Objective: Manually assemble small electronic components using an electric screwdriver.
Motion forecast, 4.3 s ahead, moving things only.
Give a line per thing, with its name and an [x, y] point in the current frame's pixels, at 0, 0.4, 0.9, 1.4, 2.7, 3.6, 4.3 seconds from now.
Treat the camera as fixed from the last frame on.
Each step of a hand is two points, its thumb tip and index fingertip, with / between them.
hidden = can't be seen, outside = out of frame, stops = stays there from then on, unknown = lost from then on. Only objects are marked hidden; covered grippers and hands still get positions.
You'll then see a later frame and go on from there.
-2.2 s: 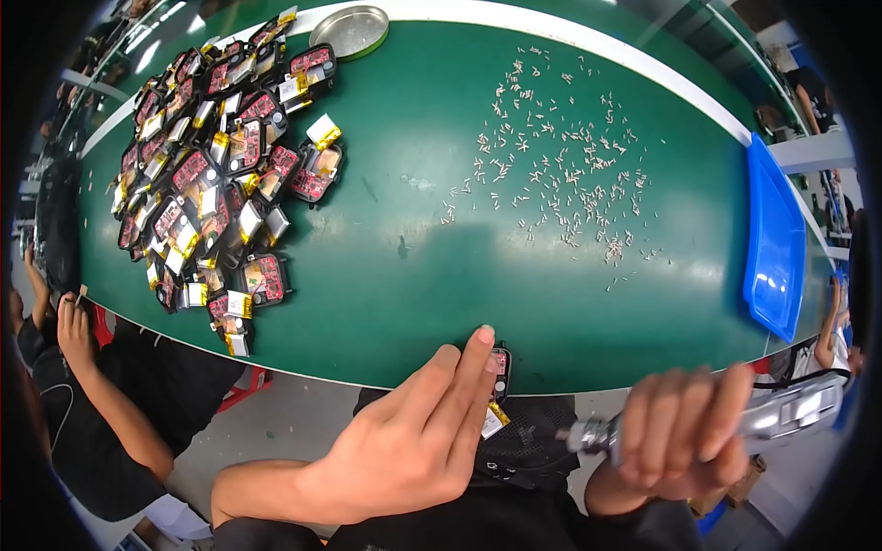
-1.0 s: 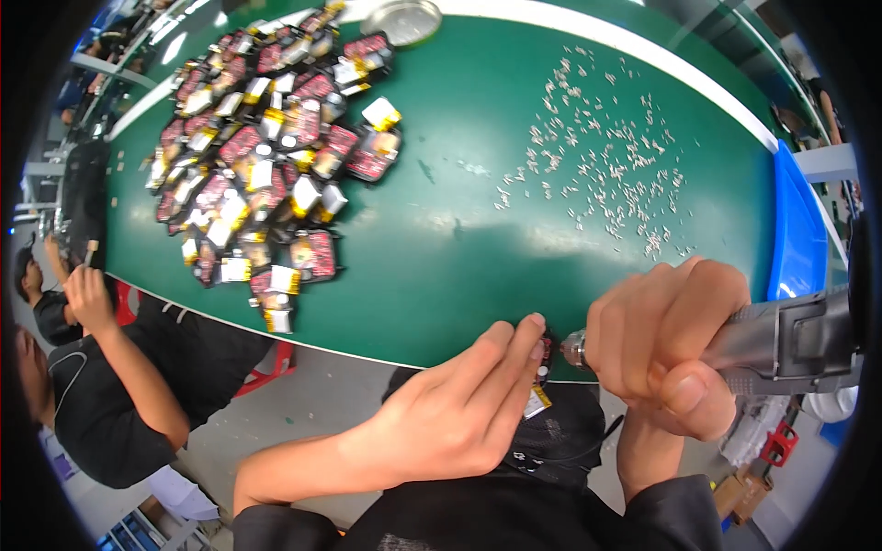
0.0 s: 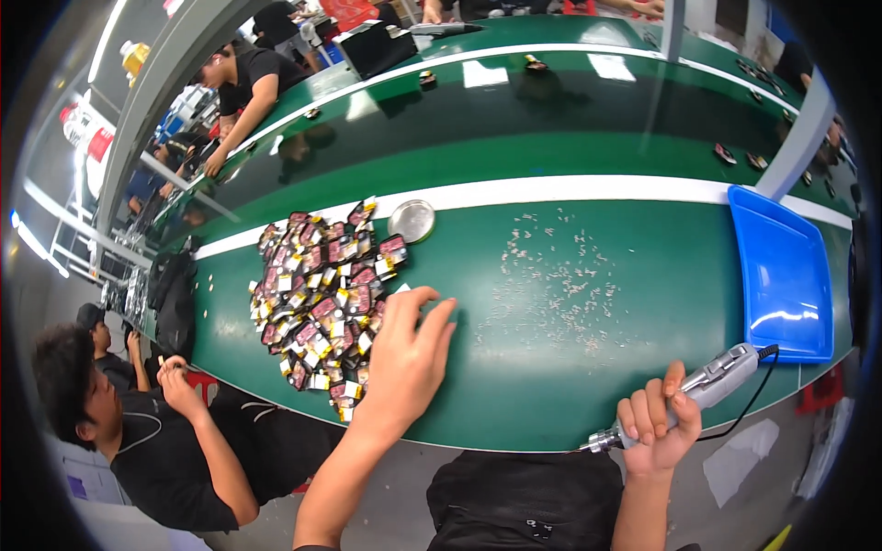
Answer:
silver electric screwdriver: [678, 399] [683, 398] [680, 398] [679, 409] [650, 460] [699, 420] [714, 390]
black module with red circuit board and battery: [725, 153] [725, 153] [725, 153] [725, 153] [725, 153] [725, 153] [681, 150]
tiny silver screw: hidden hidden hidden [507, 400] [521, 481] [577, 448] hidden
left hand: [444, 327]/[451, 302] [481, 311]/[490, 289] [471, 301]/[476, 290] [497, 406]/[499, 401] [519, 478]/[526, 485] [544, 419]/[543, 408] [664, 164]/[655, 141]
right hand: [680, 394]/[673, 389] [675, 402]/[669, 396] [672, 398]/[664, 397] [683, 393]/[675, 390] [696, 438]/[689, 428] [715, 407]/[709, 398] [674, 401]/[664, 402]

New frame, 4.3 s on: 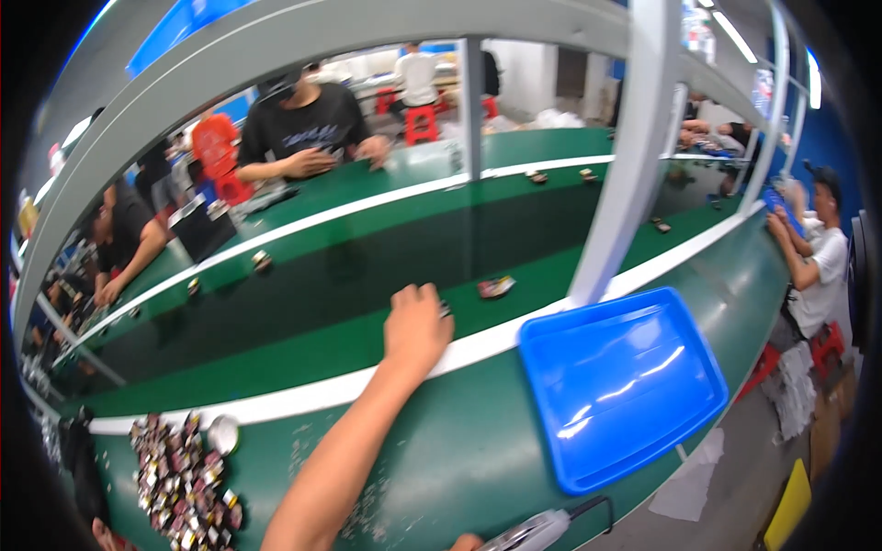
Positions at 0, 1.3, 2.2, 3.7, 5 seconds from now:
silver electric screwdriver: [517, 540] outside outside outside outside
black module with red circuit board and battery: [442, 309] outside outside hidden hidden
left hand: [440, 318]/[427, 297] outside outside [181, 519]/[159, 491] outside

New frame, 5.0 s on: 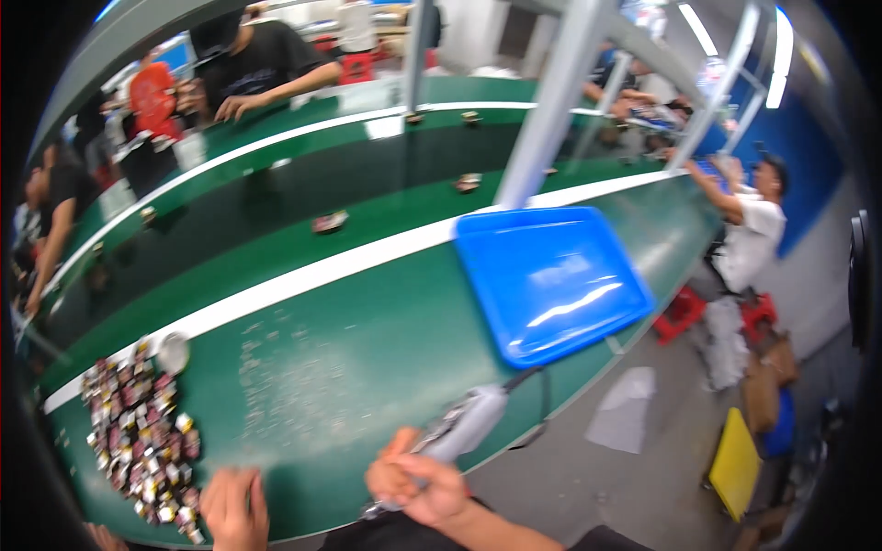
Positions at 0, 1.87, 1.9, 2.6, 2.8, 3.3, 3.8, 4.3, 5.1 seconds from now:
silver electric screwdriver: [444, 441] [445, 467] [447, 463] [450, 433] [447, 426] [454, 435] [400, 504] [391, 509] [345, 473]
black module with red circuit board and battery: [329, 222] [329, 222] [329, 222] [329, 222] [285, 228] [255, 368] [308, 501] [338, 505] [370, 512]
tiny silver screw: hidden [362, 513] [365, 511] [344, 490] [341, 484] [357, 502] outside hidden hidden
left hand: [251, 475]/[250, 478] [365, 517]/[366, 514] [365, 515]/[367, 511] [285, 250]/[267, 236] [289, 249]/[277, 231] [273, 401]/[278, 356] [308, 520]/[307, 493] [332, 529]/[323, 504] [338, 533]/[331, 510]
right hand: [405, 459]/[398, 455] [471, 443]/[459, 447] [474, 439]/[460, 443] [438, 432]/[430, 434] [430, 432]/[420, 435] [447, 429]/[438, 430] [390, 505]/[381, 502] [368, 519]/[361, 515] [337, 474]/[352, 477]

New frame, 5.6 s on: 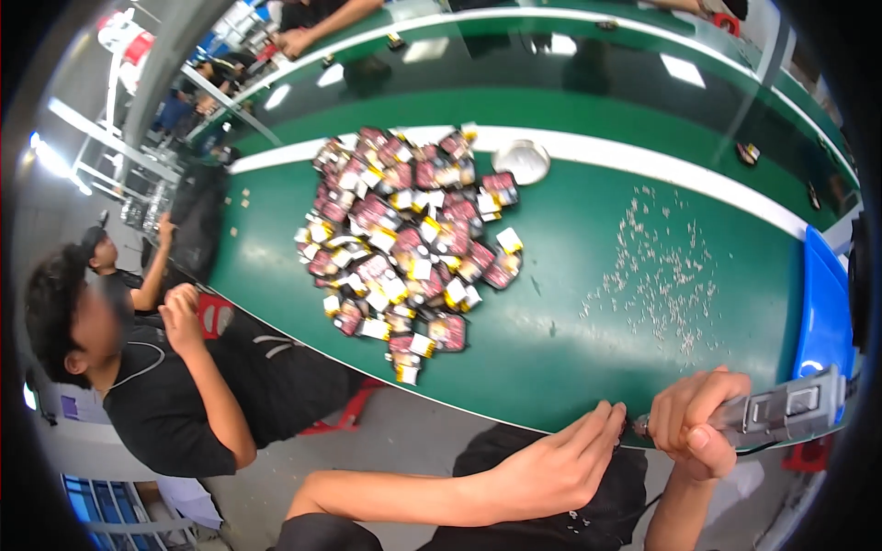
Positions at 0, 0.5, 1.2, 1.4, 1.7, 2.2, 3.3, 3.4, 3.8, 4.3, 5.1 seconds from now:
silver electric screwdriver: [737, 420] [752, 423] [748, 423] [734, 415] [738, 421] [745, 427] [746, 472] [745, 472] [755, 465] [760, 424] [744, 413]
black module with red circuit board and battery: [747, 153] [747, 153] [747, 153] [747, 153] [747, 153] [747, 153] [747, 153] [747, 153] [747, 153] [747, 153] [679, 115]
tiny silver screw: hidden hidden hidden hidden hidden hidden [623, 479] [623, 479] [643, 469] [658, 429] [647, 437]
left hand: [580, 464]/[604, 423] [442, 255]/[456, 207] [561, 302]/[574, 291] [543, 288]/[547, 281] [567, 293]/[570, 288] [583, 320]/[582, 319] [610, 473]/[613, 480] [610, 473]/[613, 481] [626, 464]/[621, 467] [665, 304]/[674, 270] [649, 137]/[653, 118]
right hand: [693, 432]/[695, 430] [754, 414]/[745, 417] [728, 422]/[725, 417] [709, 417]/[706, 407] [713, 418]/[708, 412] [744, 416]/[740, 411] [780, 457]/[778, 455] [780, 456]/[778, 454] [782, 460]/[775, 456] [770, 413]/[766, 406] [740, 406]/[729, 408]

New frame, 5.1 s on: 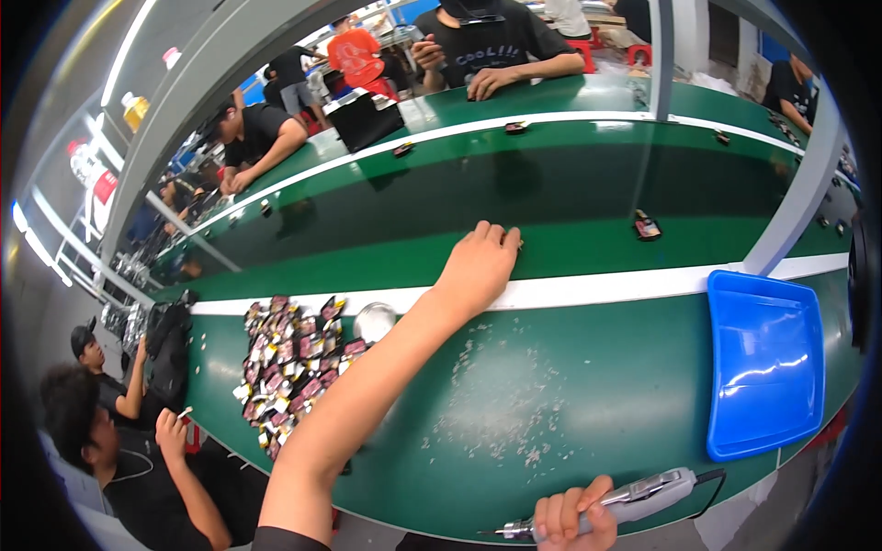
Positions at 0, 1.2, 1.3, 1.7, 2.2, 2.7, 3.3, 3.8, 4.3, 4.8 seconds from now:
silver electric screwdriver: [606, 507] [525, 548] [530, 545] [538, 530] [500, 519] [549, 527] [619, 512] [622, 512] [615, 529] outside
black module with red circuit board and battery: [513, 241] [472, 515] [469, 518] [476, 524] [480, 525] [449, 523] hidden hidden hidden hidden
tiny silver screw: [480, 532] hidden hidden [446, 522] hidden hidden hidden hidden hidden hidden
left hand: [509, 259]/[512, 237] [454, 530]/[461, 512] [449, 531]/[458, 512] [448, 538]/[459, 519] [447, 539]/[457, 518] [431, 530]/[443, 506] [426, 413]/[429, 397] [432, 408]/[437, 403] [458, 511]/[469, 506] outside/[481, 550]
right hand: [598, 502]/[584, 504] [491, 547]/[488, 541] [501, 550]/[495, 545] [545, 528]/[536, 531] [466, 531]/[497, 532] [511, 546]/[516, 535] [609, 509]/[600, 507] [601, 516]/[594, 515] [634, 519]/[621, 519] [638, 539]/[622, 541]

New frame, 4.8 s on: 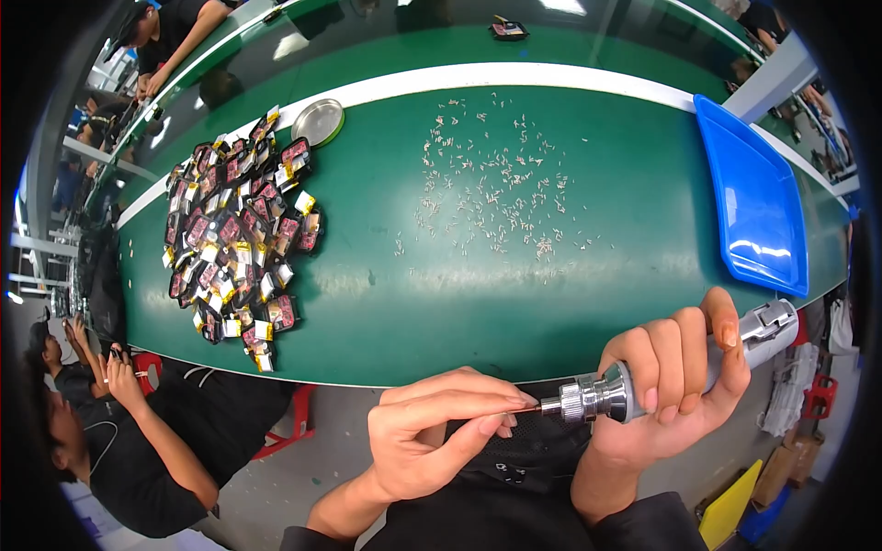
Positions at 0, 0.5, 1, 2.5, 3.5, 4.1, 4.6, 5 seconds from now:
silver electric screwdriver: [686, 369] [686, 341] [652, 320] [586, 391] [628, 297] [602, 305] [698, 329] [640, 313]
black module with red circuit board and battery: [509, 29] [509, 29] [509, 29] [500, 341] [470, 326] [456, 333] [191, 294] hidden
tiny silver screw: [515, 410] [529, 378] [499, 353] hidden hidden hidden hidden hidden
left hand: [499, 413]/[516, 400] [503, 382]/[524, 362] [477, 62]/[457, 42] [472, 382]/[486, 345] [471, 398]/[479, 355] [469, 395]/[483, 351] [297, 302]/[291, 259] [300, 245]/[301, 206]
right hand: [740, 332]/[728, 334] [722, 309]/[716, 306] [652, 300]/[637, 303] [539, 398]/[530, 391] [676, 273]/[630, 296] [552, 338]/[570, 321] [691, 334]/[673, 328] [639, 300]/[625, 300]

